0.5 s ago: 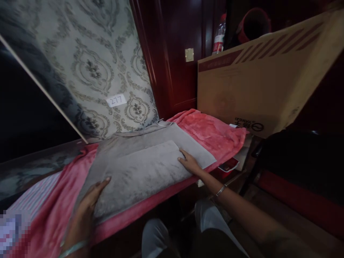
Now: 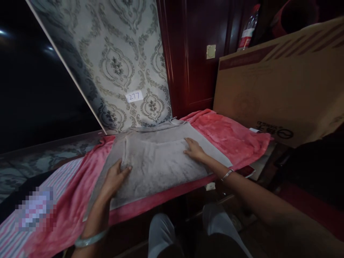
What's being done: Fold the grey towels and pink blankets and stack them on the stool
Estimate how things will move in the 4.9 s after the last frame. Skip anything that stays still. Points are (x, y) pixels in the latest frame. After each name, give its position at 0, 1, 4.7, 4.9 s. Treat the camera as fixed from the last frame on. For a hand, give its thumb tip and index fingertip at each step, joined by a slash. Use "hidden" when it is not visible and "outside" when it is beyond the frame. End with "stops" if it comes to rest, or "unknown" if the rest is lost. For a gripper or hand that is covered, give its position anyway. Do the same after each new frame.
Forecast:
small folded grey towel: (156, 169) (166, 167) (273, 147) outside
left hand: (133, 166)/(130, 159) (135, 188)/(151, 164) unknown
right hand: (184, 152)/(182, 139) (164, 152)/(156, 145) outside unknown

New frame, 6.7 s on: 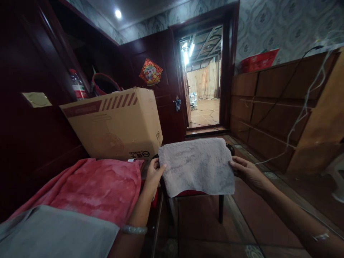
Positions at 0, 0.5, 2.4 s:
small folded grey towel: (197, 167) (197, 167) (171, 190)
left hand: (167, 164)/(161, 159) (189, 160)/(182, 144) unknown
right hand: (227, 162)/(225, 161) (193, 160)/(190, 139) (151, 227)/(142, 212)

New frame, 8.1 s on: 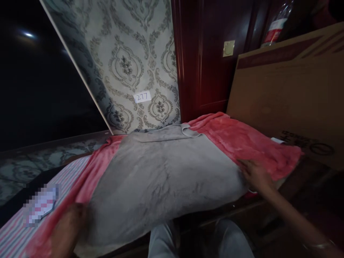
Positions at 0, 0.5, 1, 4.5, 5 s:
large grey towel: (163, 179) (169, 169) (169, 165) (168, 173) (167, 176)
left hand: (89, 203)/(87, 207) (165, 151)/(162, 146) (167, 153)/(165, 147) (118, 134)/(120, 132) (136, 159)/(136, 155)
right hand: (240, 167)/(233, 161) (195, 168)/(188, 159) (181, 134)/(183, 132) (203, 120)/(202, 124) (197, 152)/(195, 148)

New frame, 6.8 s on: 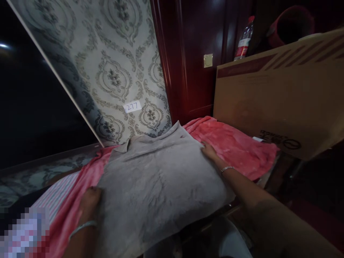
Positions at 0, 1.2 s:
large grey towel: (159, 183) (166, 186)

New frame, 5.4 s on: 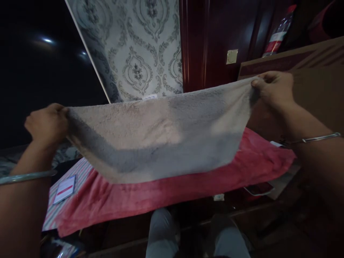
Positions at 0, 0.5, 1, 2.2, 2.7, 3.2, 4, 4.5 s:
large grey towel: (164, 136) (167, 160) (170, 170) (157, 150) (150, 161) (165, 163) stops
left hand: (68, 111)/(63, 110) (96, 134)/(96, 134) unknown

